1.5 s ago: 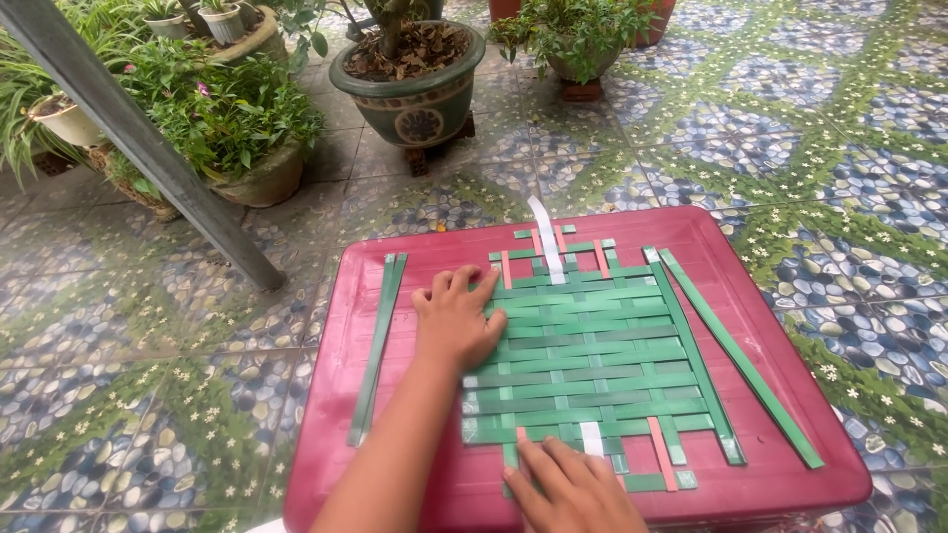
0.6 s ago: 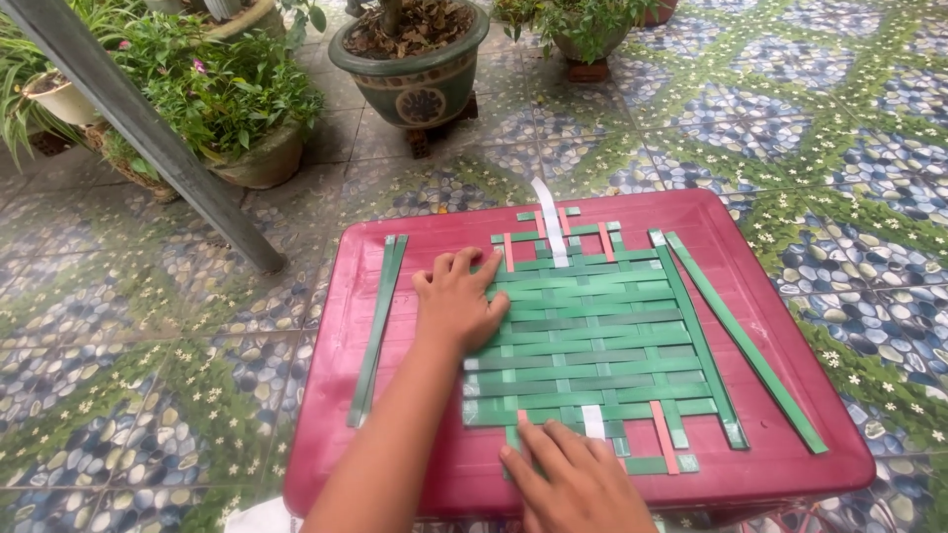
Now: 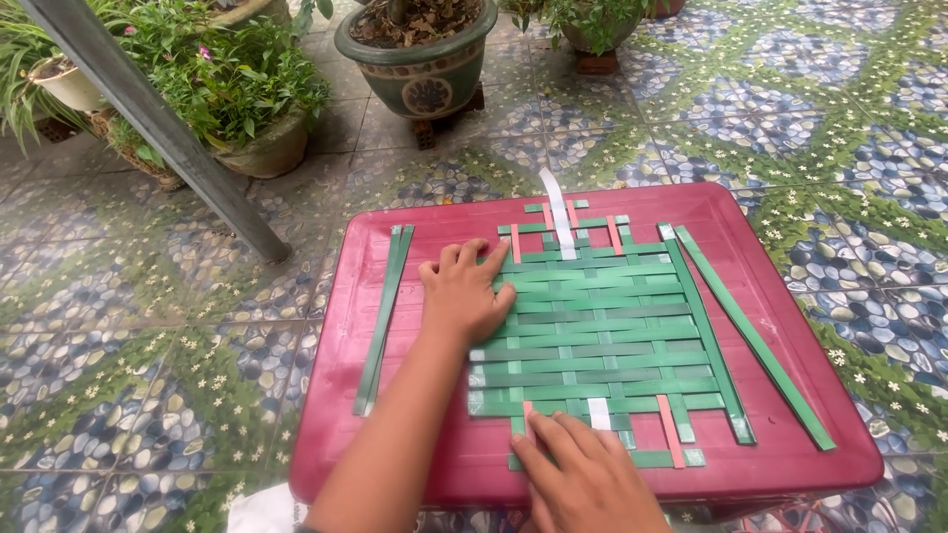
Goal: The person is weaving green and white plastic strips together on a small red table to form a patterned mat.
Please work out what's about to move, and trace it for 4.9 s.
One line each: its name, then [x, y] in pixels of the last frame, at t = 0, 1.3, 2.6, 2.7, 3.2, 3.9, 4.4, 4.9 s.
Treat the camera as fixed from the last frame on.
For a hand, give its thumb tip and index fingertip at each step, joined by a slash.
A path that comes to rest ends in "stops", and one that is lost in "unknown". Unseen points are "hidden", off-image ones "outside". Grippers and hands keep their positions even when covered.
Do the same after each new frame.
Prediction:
left hand: [507, 283]/[505, 243] [506, 283]/[511, 246] [532, 425]/[500, 346] [532, 425]/[501, 345] [520, 429]/[496, 348] [516, 428]/[488, 337] [472, 426]/[457, 403] [502, 427]/[503, 438]
right hand: [540, 483]/[519, 440] [543, 485]/[518, 438] [546, 481]/[526, 447] [546, 481]/[526, 445] [550, 482]/[523, 437] [545, 479]/[521, 433] [554, 470]/[534, 438] [549, 467]/[539, 444]

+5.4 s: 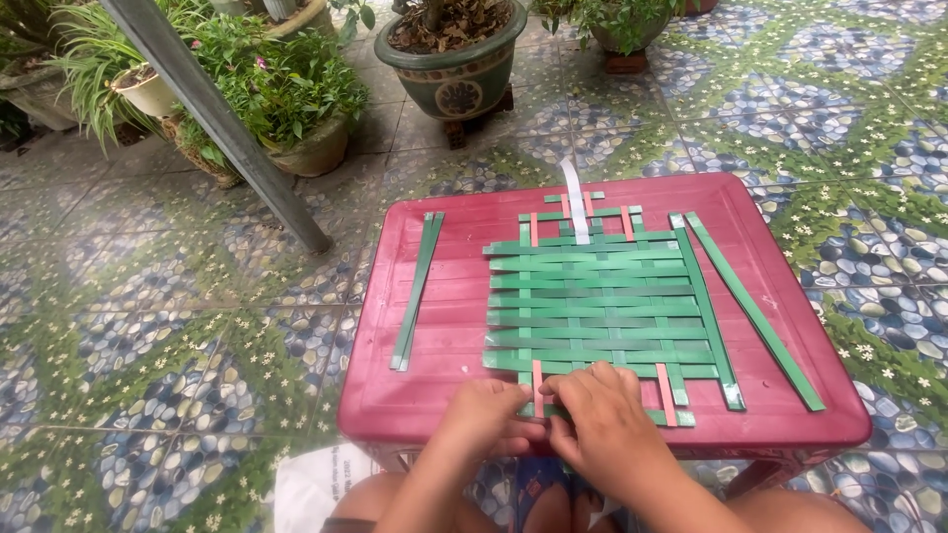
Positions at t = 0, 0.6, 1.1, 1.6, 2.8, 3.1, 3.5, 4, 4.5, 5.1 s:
left hand: [530, 386]/[529, 401] [516, 391]/[519, 418] [474, 270]/[481, 279] [459, 282]/[461, 286] [506, 276]/[476, 241] [501, 272]/[478, 239] [506, 276]/[486, 242] [505, 282]/[488, 243] [449, 274]/[441, 253] [418, 319]/[418, 302]
right hand: [558, 418]/[550, 398] [561, 421]/[550, 395] [736, 266]/[728, 247] [732, 274]/[730, 261] [699, 266]/[703, 239] [697, 265]/[700, 237] [694, 265]/[696, 237] [693, 264]/[697, 239] [743, 257]/[742, 234] [770, 262]/[771, 247]

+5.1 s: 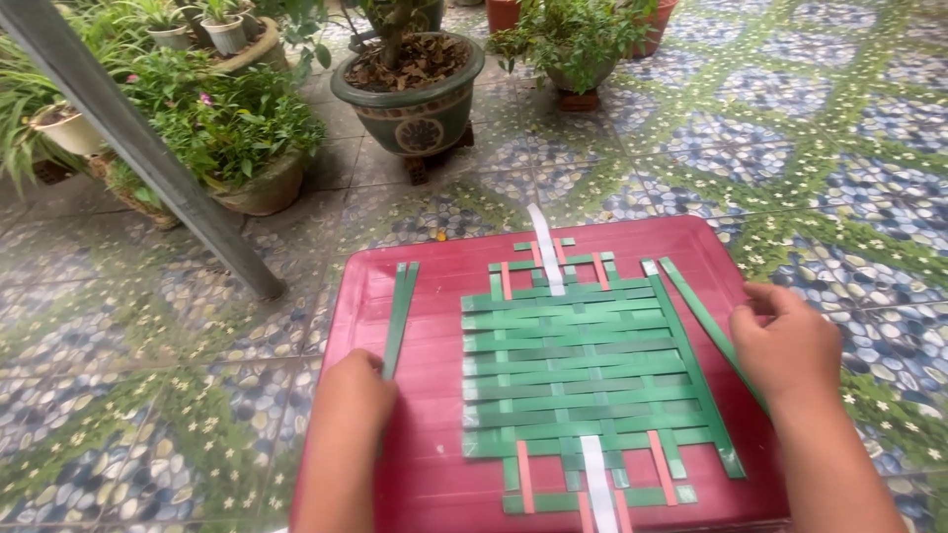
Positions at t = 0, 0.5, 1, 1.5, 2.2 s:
long green plastic strip: [733, 357] [734, 358] [588, 361] [465, 359] [431, 365]
left hand: [379, 388]/[378, 366] [401, 361]/[391, 342] [539, 371]/[541, 359] [474, 366]/[471, 356] [435, 371]/[442, 373]
right hand: [747, 313]/[744, 295] [732, 362]/[740, 357] [585, 354]/[592, 358] [578, 361]/[571, 353] [678, 340]/[693, 333]

